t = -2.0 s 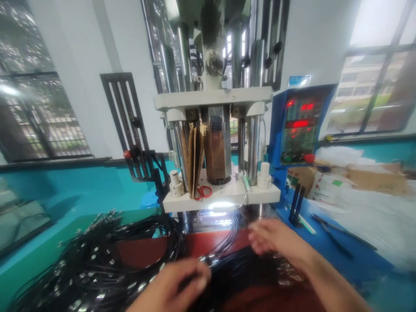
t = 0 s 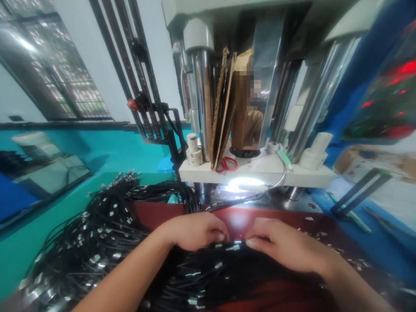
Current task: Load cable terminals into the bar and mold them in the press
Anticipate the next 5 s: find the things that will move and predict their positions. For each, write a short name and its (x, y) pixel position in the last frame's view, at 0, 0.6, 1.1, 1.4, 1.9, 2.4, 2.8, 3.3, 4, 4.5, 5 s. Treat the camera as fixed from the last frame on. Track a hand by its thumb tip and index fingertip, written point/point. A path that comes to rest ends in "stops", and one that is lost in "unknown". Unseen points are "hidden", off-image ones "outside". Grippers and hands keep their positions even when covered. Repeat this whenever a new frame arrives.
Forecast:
bunch of black cables with metal terminals: (235, 246) (234, 242) (236, 244) (236, 246) (236, 245) (235, 250) (235, 252) (232, 254) (230, 260) (232, 267) (230, 266)
left hand: (226, 240)/(231, 248) (220, 251)/(228, 245) (225, 271)/(228, 255) (223, 264)/(226, 256) (220, 299)/(224, 264) (214, 281)/(216, 271) (212, 276)/(212, 266) (211, 272)/(219, 263) (213, 291)/(224, 269) (210, 281)/(215, 277) (212, 285)/(217, 277)
right hand: (251, 242)/(247, 244) (252, 247)/(252, 246) (248, 244)/(243, 246) (252, 259)/(249, 255) (251, 249)/(251, 252) (253, 252)/(251, 255) (253, 273)/(251, 263) (248, 261)/(252, 266) (258, 274)/(258, 276) (263, 299)/(252, 281) (263, 285)/(260, 288)

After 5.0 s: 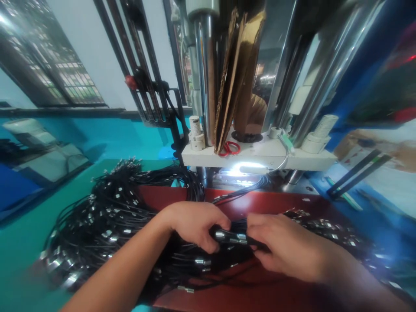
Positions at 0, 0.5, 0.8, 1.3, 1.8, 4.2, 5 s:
bunch of black cables with metal terminals: (233, 237) (248, 229) (265, 201) (157, 147) (292, 223) (275, 210) (265, 239)
left hand: (216, 253)/(221, 247) (243, 260)/(249, 232) (274, 211)/(272, 218) (181, 179)/(189, 171) (288, 249)/(290, 267) (248, 212)/(251, 199) (260, 245)/(256, 252)
right hand: (262, 252)/(259, 254) (287, 236)/(282, 234) (288, 214)/(278, 209) (276, 259)/(264, 265) (321, 219)/(294, 182) (274, 189)/(268, 173) (253, 202)/(244, 213)

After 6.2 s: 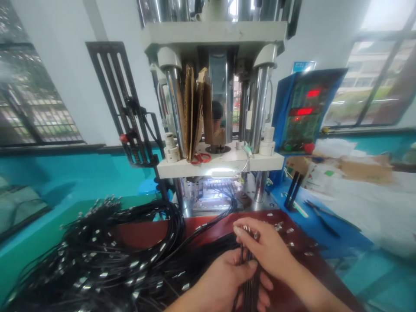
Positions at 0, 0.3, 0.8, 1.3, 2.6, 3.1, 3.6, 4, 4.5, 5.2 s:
bunch of black cables with metal terminals: (248, 264) (251, 284) (240, 270) (246, 288) (250, 287) (242, 279) (246, 284) (246, 282) (234, 276) (242, 277)
slotted metal terminal bar: (244, 199) (244, 199) (243, 200) (273, 241) (257, 246) (262, 252) (260, 252) (254, 251) (260, 254) (257, 255)
left hand: (260, 262)/(262, 271) (261, 298)/(262, 303) (250, 274)/(250, 273) (258, 288)/(255, 291) (271, 302)/outside (253, 275)/(251, 276) (265, 283)/(259, 294) (264, 283)/(260, 296) (243, 260)/(246, 271) (261, 274)/(257, 292)
right hand: (238, 233)/(234, 233) (238, 207)/(239, 211) (253, 210)/(244, 207) (284, 272)/(282, 268) (268, 274)/(255, 264) (269, 267)/(256, 264) (269, 266)/(254, 265) (266, 273)/(253, 265) (271, 268)/(257, 263) (269, 272)/(256, 265)

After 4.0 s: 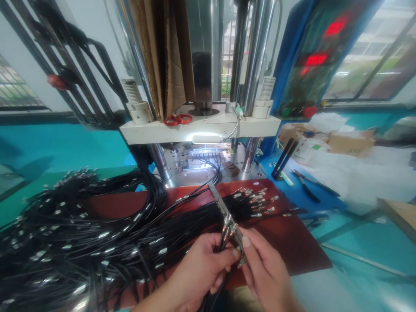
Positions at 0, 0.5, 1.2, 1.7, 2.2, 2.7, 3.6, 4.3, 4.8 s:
bunch of black cables with metal terminals: (222, 247) (211, 242) (219, 243) (220, 242) (211, 239) (215, 242) stops
slotted metal terminal bar: (229, 224) (237, 225) (232, 227) (230, 229) (240, 226) (240, 226) (234, 226) (236, 228) (232, 228)
left hand: (241, 247)/(235, 258) (221, 228)/(224, 236) (238, 239)/(233, 254) (240, 240)/(233, 254) (221, 222)/(226, 225) (228, 226)/(228, 232) (230, 233)/(228, 232) (221, 221)/(223, 231) (229, 225)/(223, 236)
right hand: (244, 238)/(232, 230) (249, 233)/(236, 228) (247, 238)/(235, 230) (245, 239)/(234, 231) (254, 237)/(241, 230) (253, 237)/(240, 231) (249, 239)/(239, 231) (250, 238)/(237, 234) (249, 241)/(235, 233)

